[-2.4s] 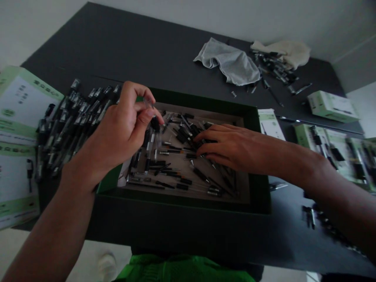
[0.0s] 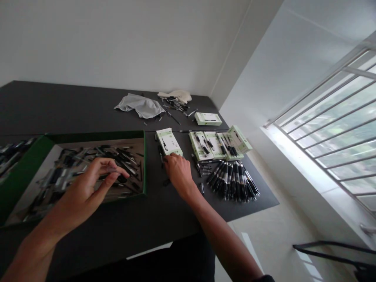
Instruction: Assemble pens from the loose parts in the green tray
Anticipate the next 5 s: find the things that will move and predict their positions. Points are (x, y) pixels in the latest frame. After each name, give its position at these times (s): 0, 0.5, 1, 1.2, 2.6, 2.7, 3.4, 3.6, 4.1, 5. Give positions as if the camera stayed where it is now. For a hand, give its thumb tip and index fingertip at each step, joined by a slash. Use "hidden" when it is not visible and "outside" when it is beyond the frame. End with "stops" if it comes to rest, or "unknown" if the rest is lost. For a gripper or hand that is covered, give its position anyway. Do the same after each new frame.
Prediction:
clear pen with black grip: (118, 175) (116, 179) (147, 198) (135, 203) (32, 171) (32, 173) (31, 171) (32, 170) (33, 173) (61, 174)
left hand: (120, 172)/(116, 170) (121, 177)/(116, 173) (151, 200)/(157, 193) (144, 201)/(150, 193) (39, 175)/(38, 167) (36, 176)/(37, 169) (30, 175)/(38, 167) (32, 173)/(42, 165) (36, 177)/(50, 169) (63, 180)/(74, 171)
right hand: (167, 161)/(165, 163) (172, 162)/(169, 165) (153, 197)/(150, 197) (146, 196)/(140, 189) (129, 145)/(125, 148) (130, 144)/(129, 148) (138, 149)/(141, 153) (138, 158)/(141, 155) (132, 152)/(131, 150) (127, 179)/(132, 180)

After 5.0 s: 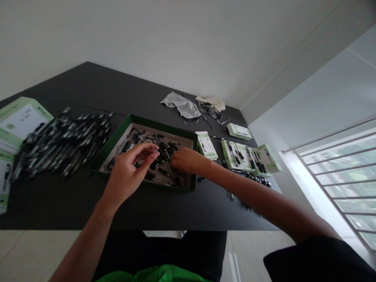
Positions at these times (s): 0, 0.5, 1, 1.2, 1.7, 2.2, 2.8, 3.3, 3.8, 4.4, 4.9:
clear pen with black grip: (154, 150) (155, 157) (173, 163) (178, 166) (183, 170) (205, 188) (201, 191) (240, 214) (233, 211) (217, 211) (220, 212)
left hand: (159, 154)/(158, 149) (161, 161)/(159, 154) (172, 169)/(173, 159) (177, 172)/(178, 163) (189, 178)/(187, 166) (209, 195)/(205, 187) (206, 197)/(201, 187) (242, 217)/(242, 215) (236, 217)/(240, 214) (221, 217)/(223, 213) (224, 218)/(224, 213)
right hand: (175, 166)/(176, 168) (178, 160)/(179, 163) (186, 159)/(178, 158) (191, 162)/(181, 161) (200, 165)/(188, 150) (209, 189)/(202, 180) (245, 194)/(235, 189) (236, 221)/(237, 212) (251, 195)/(242, 191) (246, 167)/(241, 168) (263, 167)/(255, 163)

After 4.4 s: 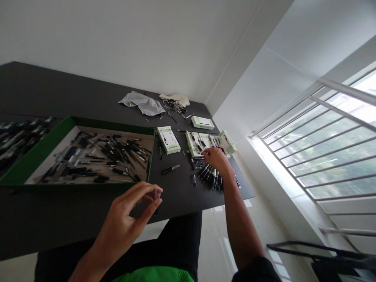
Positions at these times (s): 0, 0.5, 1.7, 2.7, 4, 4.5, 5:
clear pen with black grip: (156, 194) (160, 195) hidden outside (176, 170) (217, 146) hidden
right hand: (204, 152)/(201, 155) (217, 149)/(212, 147) (117, 213)/(120, 220) (103, 154)/(104, 157) (178, 186)/(177, 181) (215, 149)/(214, 148) (220, 144)/(218, 146)

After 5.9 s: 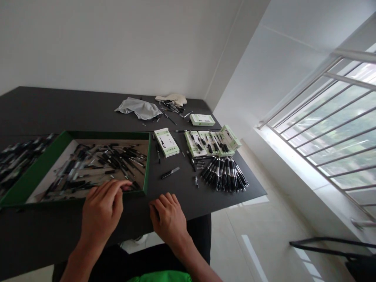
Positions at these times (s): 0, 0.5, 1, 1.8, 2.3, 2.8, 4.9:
right hand: (152, 206)/(151, 209) (151, 210)/(150, 209) (189, 194)/(190, 181) (159, 195)/(162, 190) (160, 196)/(162, 191) (160, 194)/(158, 191) unknown

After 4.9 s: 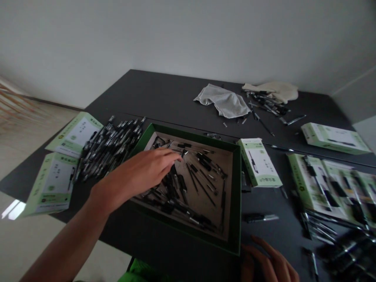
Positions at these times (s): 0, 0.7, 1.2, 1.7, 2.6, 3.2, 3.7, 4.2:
small black pen part: hidden hidden hidden (186, 145) (182, 137) (153, 128) (121, 130) hidden
left hand: (172, 163)/(182, 160) (185, 150)/(188, 150) (189, 155)/(190, 155) (194, 151)/(191, 148) (193, 143)/(188, 143) (158, 123)/(159, 129) (129, 133)/(136, 126) (124, 136)/(134, 141)

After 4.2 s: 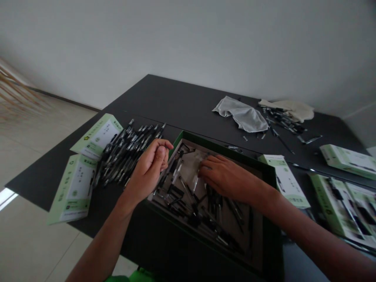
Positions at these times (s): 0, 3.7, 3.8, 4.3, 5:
right hand: (201, 178)/(198, 180) outside outside outside unknown

